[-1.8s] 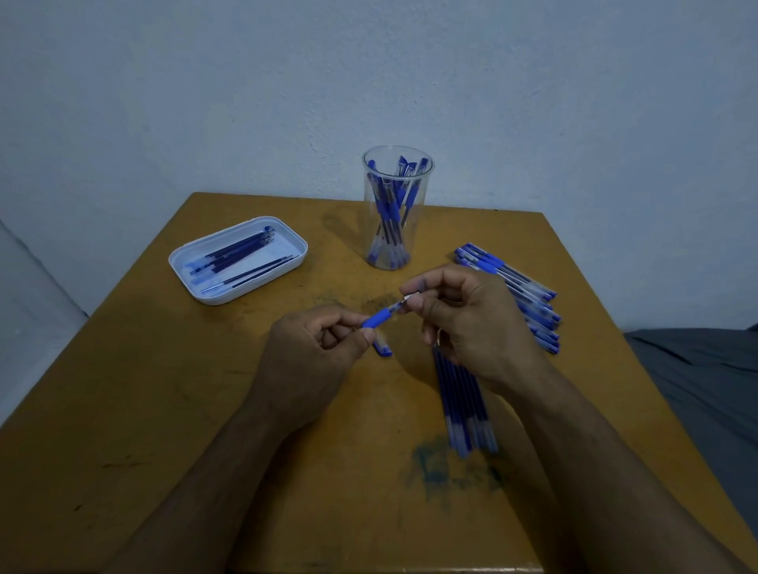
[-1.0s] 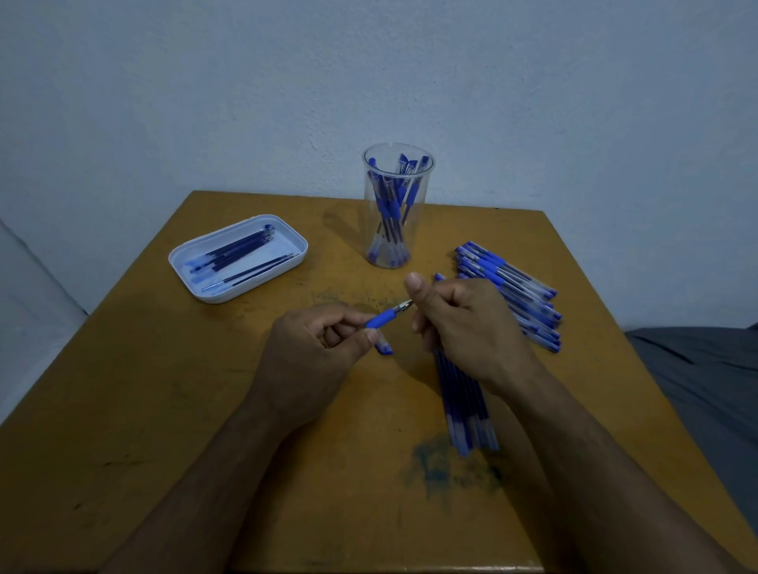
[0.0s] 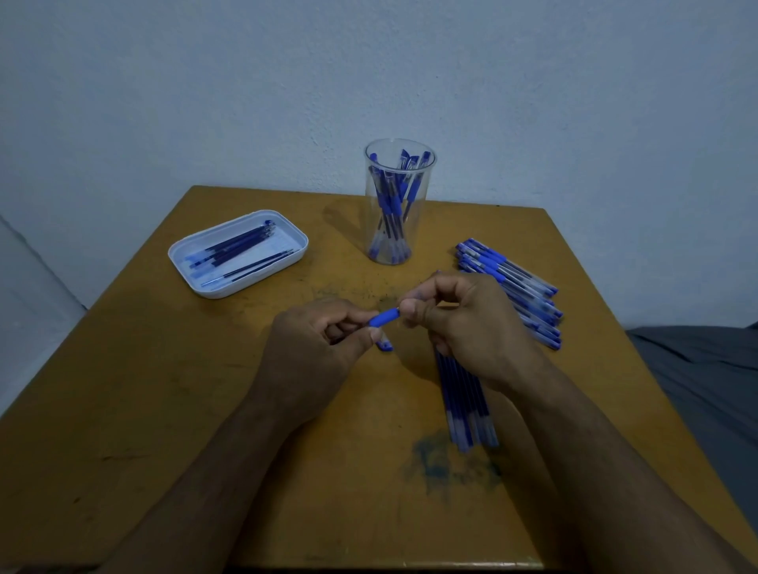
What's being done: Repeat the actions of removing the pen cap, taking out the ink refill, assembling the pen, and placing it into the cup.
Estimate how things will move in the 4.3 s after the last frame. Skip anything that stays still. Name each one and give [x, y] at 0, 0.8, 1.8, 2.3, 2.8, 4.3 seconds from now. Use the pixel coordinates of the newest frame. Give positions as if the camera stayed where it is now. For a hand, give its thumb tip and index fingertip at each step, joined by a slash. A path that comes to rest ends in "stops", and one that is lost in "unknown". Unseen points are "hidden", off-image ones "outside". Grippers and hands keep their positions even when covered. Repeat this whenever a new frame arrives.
blue-grip pen: [375, 322] [374, 320] [370, 305] [373, 307] [377, 311] [439, 107]
blue and clear pen cap: [385, 343] [385, 343] [416, 297] [427, 281] [414, 291] [492, 27]
metal pen tip cone: [403, 309] [405, 310] [400, 283] [404, 288] hidden hidden
left hand: [377, 332]/[381, 314] [374, 329]/[371, 309] [369, 316]/[372, 301] [372, 320]/[373, 297] [376, 321]/[379, 302] [372, 317]/[368, 284]
right hand: [405, 301]/[405, 309] [410, 305]/[413, 316] [413, 294]/[411, 285] [437, 276]/[436, 260] [420, 290]/[420, 273] [476, 47]/[489, 1]

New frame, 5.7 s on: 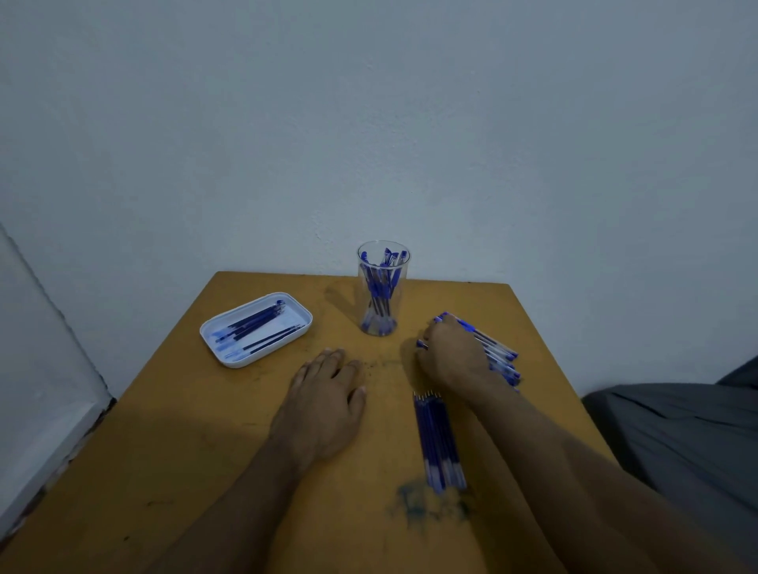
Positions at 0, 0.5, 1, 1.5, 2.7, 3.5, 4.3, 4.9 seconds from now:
blue-grip pen: [441, 356] [425, 339] [360, 404] [357, 395] [332, 372] [354, 393] stops
blue and clear pen cap: [422, 344] [414, 330] [383, 353] [379, 376] [383, 393] [376, 397] stops
metal pen tip cone: hidden hidden hidden hidden [343, 352] [369, 382] [376, 383] [371, 387]
left hand: [363, 382]/[359, 353] [365, 382]/[360, 352] [361, 363]/[369, 390] [359, 389]/[366, 406] [328, 367]/[344, 368] [356, 394]/[360, 386] [357, 397]/[363, 392] [357, 397]/[364, 391]
right hand: [422, 343]/[429, 342] [417, 331]/[421, 323] [372, 345]/[378, 355] [371, 379]/[368, 379] [378, 390]/[371, 382] [373, 363]/[380, 396] [382, 392]/[370, 378] [379, 379]/[382, 386]

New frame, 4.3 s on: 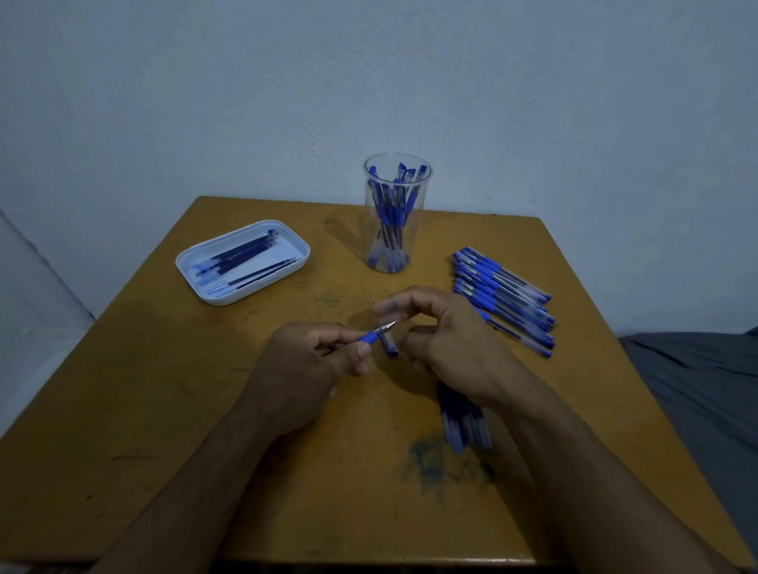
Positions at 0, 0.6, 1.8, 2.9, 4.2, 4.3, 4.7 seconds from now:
blue-grip pen: [362, 341] [363, 341] [353, 325] [361, 332] [365, 335] stops
metal pen tip cone: [387, 325] [382, 331] [377, 368] stops
blue ink refill: hidden hidden [376, 305] [424, 293] [482, 392] [483, 395] [485, 398]
left hand: [363, 342]/[371, 336] [363, 341]/[371, 335] [354, 324]/[355, 328] [365, 334]/[364, 327] stops
right hand: [393, 336]/[380, 320] [390, 321]/[394, 329] [376, 362]/[372, 353] [468, 264]/[453, 270] [461, 349]/[464, 339] [454, 353]/[465, 332] [460, 353]/[469, 338]

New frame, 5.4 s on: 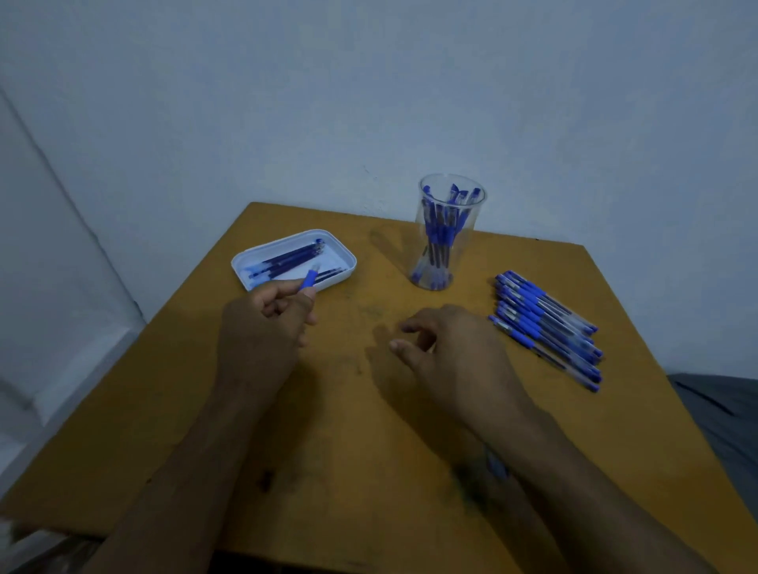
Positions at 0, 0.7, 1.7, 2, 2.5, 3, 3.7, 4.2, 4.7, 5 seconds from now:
blue-grip pen: [307, 283] [158, 272] [363, 298] [405, 320] [424, 340] [427, 345] [405, 320] [425, 344] [431, 358] [430, 357]
metal pen tip cone: [425, 382] [425, 382] [425, 382] [425, 382] [425, 382] [425, 382] [418, 383] [460, 325] [454, 348] [459, 346]
blue ink refill: [326, 272] hidden [412, 276] [498, 299] [524, 303] [491, 319] [436, 299] [458, 332] hidden hidden
left hand: [307, 285]/[307, 282] [156, 273]/[163, 273] [364, 302]/[366, 298] [405, 326]/[410, 320] [420, 346]/[426, 335] [424, 351]/[432, 338] [402, 324]/[407, 320] [422, 350]/[429, 343] [427, 363]/[437, 350] [428, 363]/[438, 351]
right hand: [390, 336]/[395, 318] [286, 274]/[282, 274] [408, 292]/[402, 281] [472, 304]/[462, 307] [489, 305]/[478, 308] [478, 308]/[463, 322] [418, 386]/[409, 368] [477, 320]/[471, 314] [462, 342]/[455, 340] [466, 331]/[462, 351]

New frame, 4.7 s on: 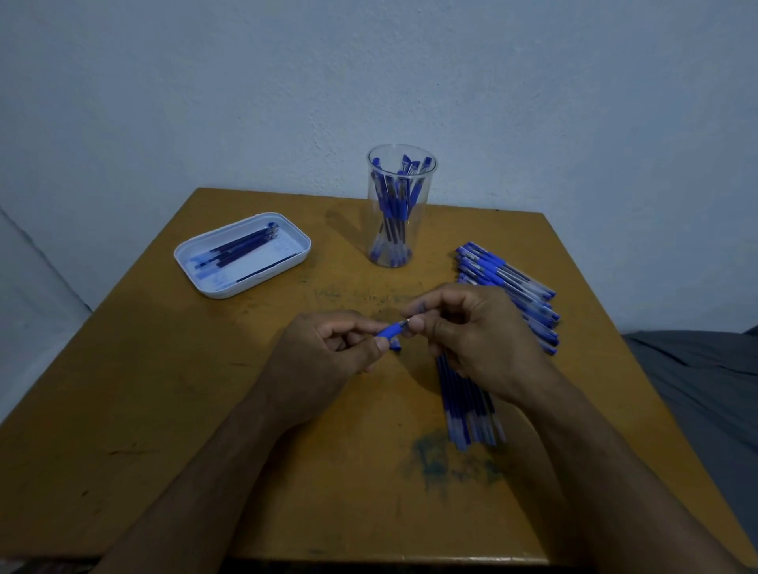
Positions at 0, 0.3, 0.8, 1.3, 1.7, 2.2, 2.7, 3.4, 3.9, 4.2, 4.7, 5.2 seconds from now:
blue-grip pen: [385, 335] [385, 335] [386, 335] [385, 338] [382, 337] [339, 298] [367, 312] [380, 321] [380, 325] [378, 321] [432, 228] [431, 109]
blue and clear pen cap: [394, 346] [394, 346] [394, 346] [394, 346] [394, 346] [384, 332] [421, 299] [421, 298] [416, 306] [412, 300] [483, 186] [469, 44]
metal pen tip cone: [406, 323] [410, 321] [408, 322] [408, 327] [406, 327] [358, 274] [391, 292] hidden hidden hidden hidden hidden
left hand: [382, 341]/[391, 327] [383, 341]/[392, 327] [384, 341]/[390, 328] [383, 345]/[391, 331] [382, 349]/[389, 328] [342, 301]/[340, 289] [369, 320]/[373, 303] [381, 328]/[384, 304] [375, 333]/[383, 310] [374, 327]/[382, 306] [359, 293]/[355, 260] [373, 306]/[372, 285]
right hand: [415, 316]/[408, 315] [417, 304]/[416, 326] [416, 319]/[412, 317] [410, 318]/[412, 323] [410, 317]/[412, 324] [375, 337]/[389, 335] [422, 291]/[427, 273] [425, 297]/[424, 282] [417, 304]/[418, 290] [407, 303]/[413, 286] [473, 190]/[482, 163] [465, 66]/[464, 29]

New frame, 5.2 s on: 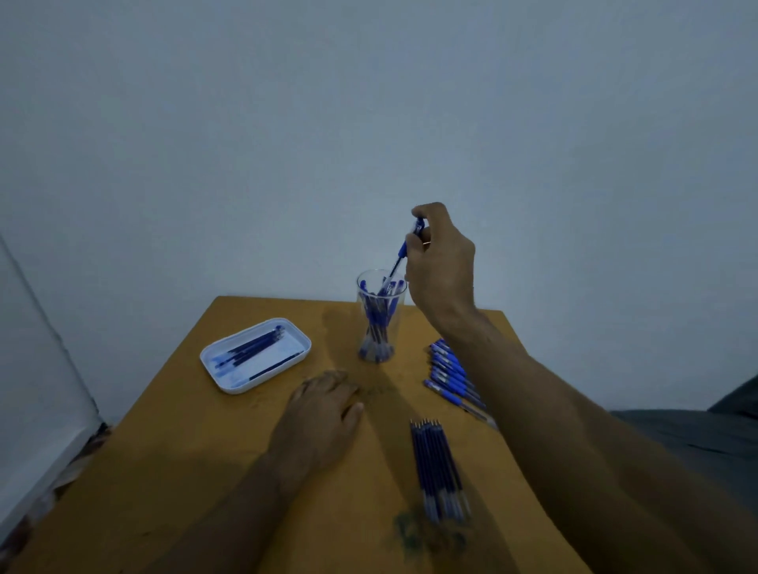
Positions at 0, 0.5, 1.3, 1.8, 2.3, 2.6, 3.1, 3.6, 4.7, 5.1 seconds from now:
blue-grip pen: [398, 260] [381, 312] hidden hidden hidden hidden hidden hidden hidden hidden
blue and clear pen cap: [418, 227] [384, 284] hidden hidden hidden hidden hidden hidden hidden hidden
blue-grip pen: [459, 402] [459, 402] [434, 389] [413, 386] [360, 425] [363, 427] [364, 432] [340, 408] [358, 431] [358, 432]
blue and clear pen cap: [431, 385] [431, 385] [428, 383] [405, 374] [383, 408] [382, 407] [385, 413] [381, 417] hidden hidden
left hand: [361, 398]/[361, 379] [358, 396]/[357, 377] [359, 397]/[358, 378] [361, 402]/[360, 376] [366, 424]/[369, 430] [368, 429]/[371, 444] [365, 429]/[373, 446] [333, 401]/[346, 399] [359, 439]/[363, 424] [359, 439]/[363, 424]
right hand: [418, 236]/[415, 217] [396, 291]/[391, 293] [441, 390]/[458, 375] [402, 373]/[416, 380] [372, 412]/[369, 409] [372, 410]/[370, 408] [377, 406]/[377, 413] [381, 413]/[375, 407] [378, 427]/[369, 408] [377, 428]/[373, 411]

